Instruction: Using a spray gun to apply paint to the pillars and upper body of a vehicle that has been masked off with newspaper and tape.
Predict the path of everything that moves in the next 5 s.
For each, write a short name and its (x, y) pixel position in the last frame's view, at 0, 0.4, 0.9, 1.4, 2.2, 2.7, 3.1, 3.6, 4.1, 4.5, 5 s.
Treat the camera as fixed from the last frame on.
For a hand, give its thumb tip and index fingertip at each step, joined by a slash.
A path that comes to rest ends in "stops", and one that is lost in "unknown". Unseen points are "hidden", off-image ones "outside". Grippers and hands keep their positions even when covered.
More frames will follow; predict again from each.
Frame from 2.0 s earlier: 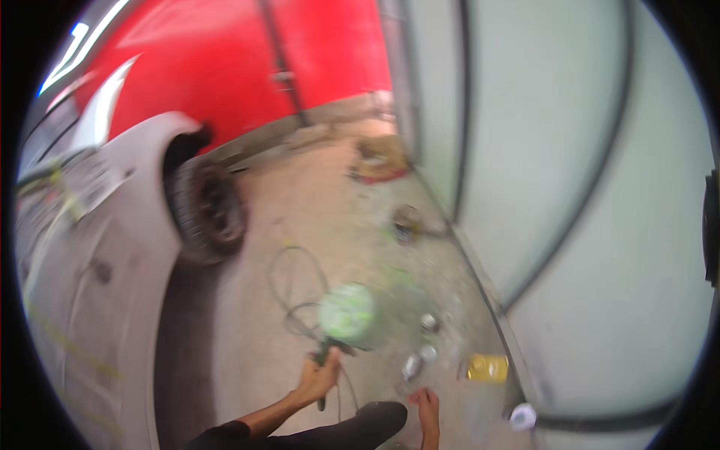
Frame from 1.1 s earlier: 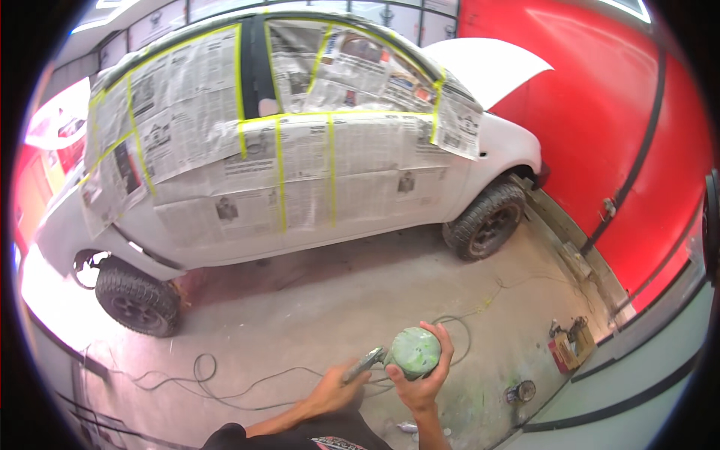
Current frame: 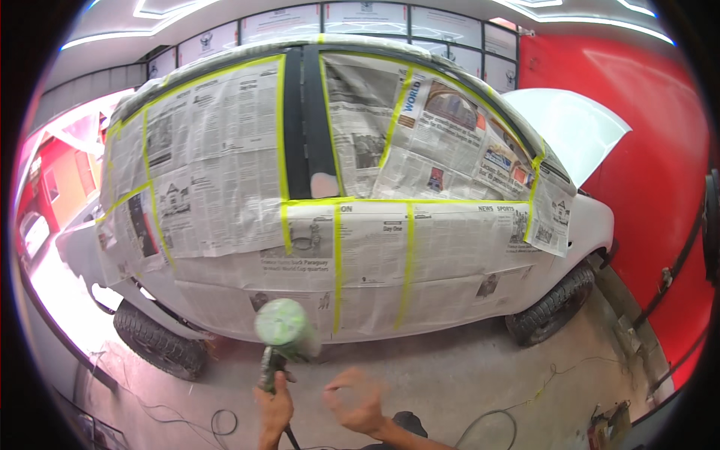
green-stained spray gun with paint cup: (282, 333) (261, 288) (266, 263) (268, 264) (271, 263) (268, 263) (270, 271) (269, 273) (270, 268) (269, 259) (262, 244)
black air hose: (291, 438) (325, 392) (329, 360) (324, 349) (326, 344) (326, 345) (328, 347) (330, 350) (331, 350) (327, 355) (323, 364)
left hand: (280, 372)/(285, 378) (272, 315)/(281, 321) (286, 285)/(293, 288) (288, 277)/(295, 286) (292, 274)/(301, 286) (287, 274)/(293, 286) (291, 283)/(299, 290) (292, 284)/(301, 297) (293, 281)/(301, 294) (291, 276)/(298, 288) (284, 266)/(288, 277)
right hand: (323, 396)/(330, 377) (320, 378)/(307, 379) (334, 359)/(321, 370) (328, 347)/(316, 359) (331, 343)/(318, 355) (327, 343)/(313, 354) (332, 345)/(316, 357) (333, 347)/(318, 360) (335, 349)/(321, 362) (336, 355)/(323, 366) (341, 367)/(326, 372)

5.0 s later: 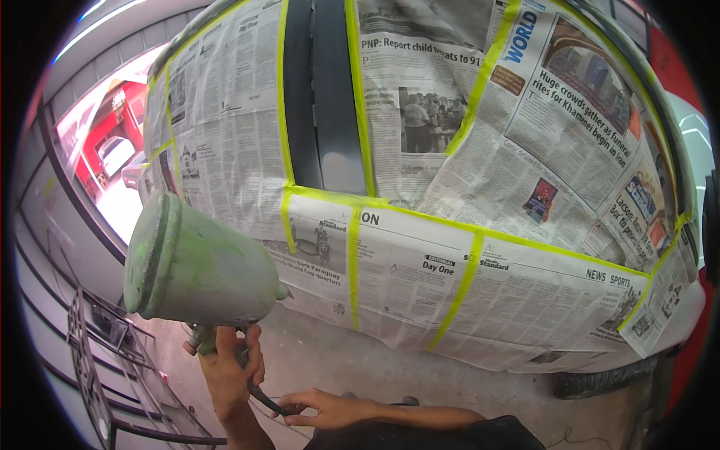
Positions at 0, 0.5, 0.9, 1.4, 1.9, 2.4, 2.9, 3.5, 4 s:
green-stained spray gun with paint cup: (204, 276) (190, 289) (196, 302) (199, 301) (190, 287) (184, 296) (175, 316) (189, 287) (197, 268)
black air hose: (273, 406) (271, 416) (274, 422) (278, 423) (277, 422) (284, 427) (300, 423) (316, 404) (297, 403)
left hand: (218, 317)/(237, 318) (206, 330)/(225, 329) (217, 343)/(233, 339) (220, 339)/(241, 338) (214, 332)/(239, 337) (198, 339)/(230, 335) (179, 348)/(208, 344) (187, 320)/(213, 323) (204, 306)/(222, 309)
right hand: (287, 420)/(274, 413) (293, 433)/(285, 428) (297, 440)/(288, 436) (300, 442)/(290, 437) (302, 439)/(292, 433) (317, 437)/(319, 432) (350, 412)/(358, 411) (349, 391)/(369, 396) (351, 389)/(363, 392)

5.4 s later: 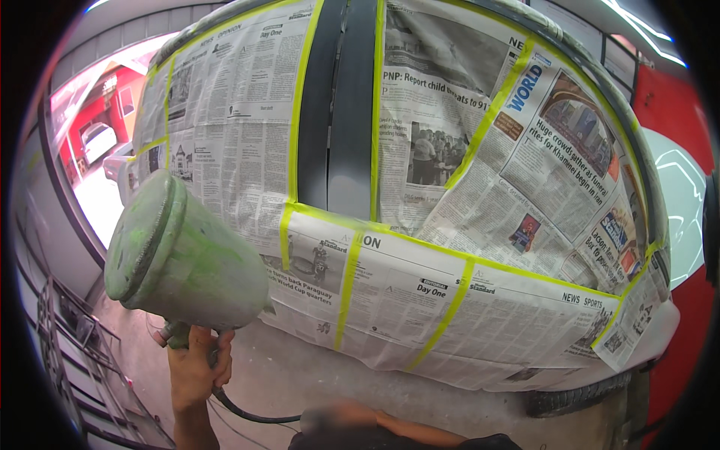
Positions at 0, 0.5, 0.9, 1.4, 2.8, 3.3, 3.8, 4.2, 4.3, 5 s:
green-stained spray gun with paint cup: (188, 268) (187, 268) (183, 273) (187, 265) (242, 274) (228, 273) (229, 293) (235, 301) (233, 301) (226, 300)
black air hose: (261, 420) (259, 422) (266, 424) (268, 424) (294, 423) (280, 417) (301, 421) (296, 420) stops
left hand: (200, 315)/(219, 327) (202, 319)/(223, 328) (193, 318)/(211, 327) (191, 314)/(205, 323) (232, 321)/(250, 312) (232, 319)/(254, 308) (244, 337)/(271, 325) (246, 342)/(275, 340) (245, 344)/(273, 340) (241, 345)/(270, 335)
right hand: (333, 413)/(329, 411) (329, 414)/(333, 415) (330, 416)/(332, 416) (327, 417)/(332, 418) (331, 419)/(335, 418) (292, 426)/(270, 405) (293, 399)/(286, 388) stops

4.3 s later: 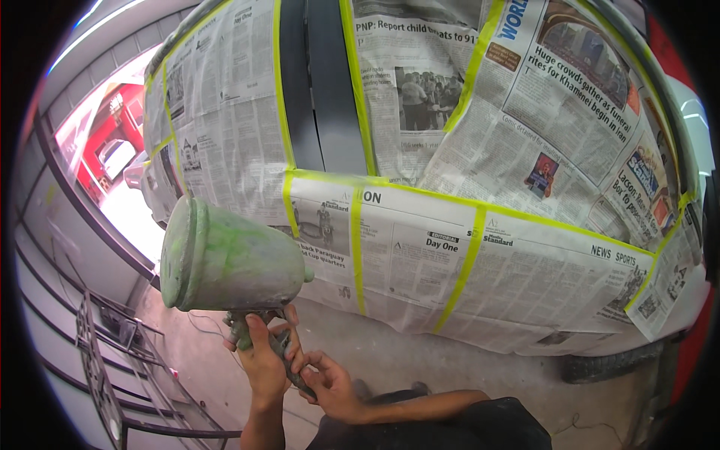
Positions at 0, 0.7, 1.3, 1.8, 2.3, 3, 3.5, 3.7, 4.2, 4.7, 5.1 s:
green-stained spray gun with paint cup: (237, 272) (229, 272) (225, 270) (230, 270) (238, 267) (237, 270) (237, 269) (237, 265) (227, 265) (211, 248) (184, 237)
black air hose: (307, 390) (303, 388) (300, 384) (297, 386) (300, 389) (300, 386) (300, 385) (298, 384) (299, 383) (298, 391) (287, 385)
left hand: (242, 311)/(276, 307) (237, 311)/(271, 301) (229, 309)/(270, 303) (240, 305)/(270, 305) (243, 305)/(274, 301) (246, 304)/(273, 302) (248, 303)/(275, 301) (246, 299)/(275, 301) (239, 297)/(272, 300) (223, 290)/(254, 293) (196, 279)/(228, 281)
right hand: (302, 370)/(297, 365) (300, 368)/(294, 360) (297, 364)/(290, 360) (294, 364)/(286, 362) (296, 368)/(291, 367) (294, 363)/(290, 364) (297, 359)/(291, 364) (295, 358)/(289, 360) (293, 359)/(285, 357) (303, 352)/(281, 354) (308, 350)/(289, 362)

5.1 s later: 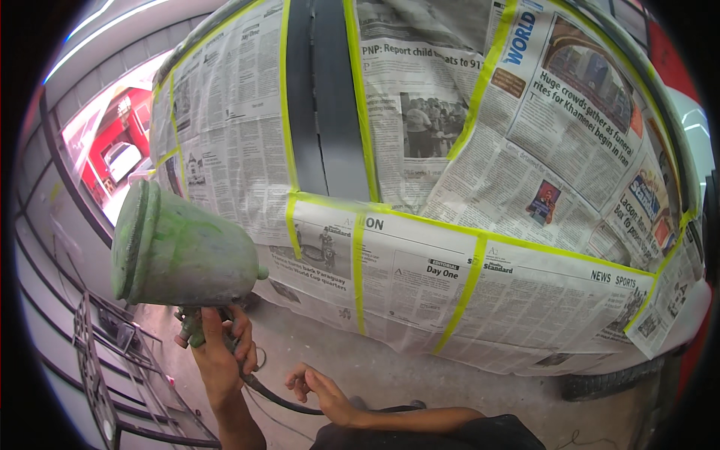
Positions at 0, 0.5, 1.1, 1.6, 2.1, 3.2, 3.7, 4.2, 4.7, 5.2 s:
green-stained spray gun with paint cup: (189, 259) (180, 250) (179, 252) (179, 259) (178, 241) (192, 268) (215, 312) (291, 385) (344, 448) outside
black air hose: (287, 405) (275, 408) (270, 407) (274, 410) (274, 414) (279, 423) (305, 434) outside (246, 434) outside
left hand: (200, 301)/(232, 303) (190, 296)/(216, 298) (189, 297)/(213, 301) (190, 303)/(219, 304) (187, 288)/(222, 297) (198, 316)/(221, 318) (221, 358)/(251, 358) (279, 411)/(273, 406) (324, 449)/(312, 433) (284, 444)/(287, 437)
right hand: (308, 370)/(288, 381) (303, 383)/(290, 398) (299, 399)/(295, 418) (296, 401)/(289, 408) (295, 408)/(283, 403) (311, 445)/(300, 427) (316, 447)/(321, 445) (290, 430)/(324, 382) (309, 442)/(341, 435) outside

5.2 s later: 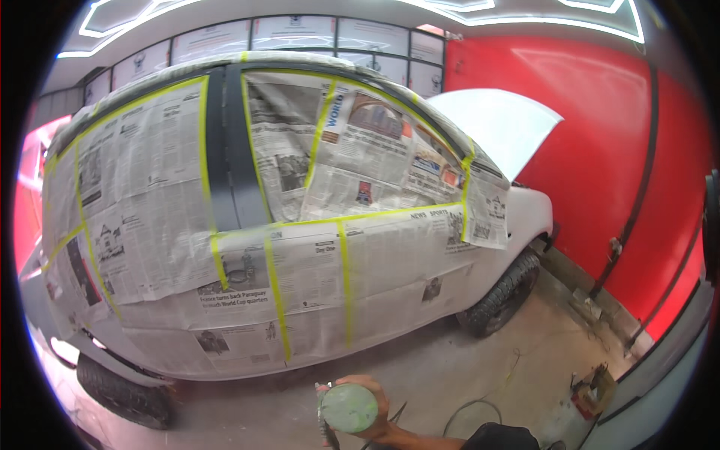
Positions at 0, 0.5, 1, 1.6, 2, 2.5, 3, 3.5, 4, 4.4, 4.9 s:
green-stained spray gun with paint cup: (347, 408) (334, 410) (336, 381) (361, 254) (392, 108) (388, 59) (396, 66) (394, 62) (399, 61) (404, 61) (406, 59)
black air hose: (388, 425) outside (368, 446) (423, 352) (442, 250) (321, 303) (323, 285) (325, 282) (318, 279) stops
left hand: outside outside (331, 417)/(315, 403) (354, 297)/(352, 303) (398, 136)/(385, 151) (389, 67)/(370, 79) (395, 71)/(380, 83) (395, 66)/(377, 78) (402, 61)/(381, 74) (410, 61)/(387, 72) (413, 57)/(390, 68)
right hand: (325, 418)/(352, 379) (317, 416)/(340, 377) (326, 390)/(351, 344) (397, 260)/(395, 216) (418, 343)/(392, 335) (420, 350)/(406, 359) (420, 343)/(407, 349) (421, 340)/(407, 346) (424, 337)/(409, 345) (427, 337)/(413, 345) (430, 338)/(415, 346)

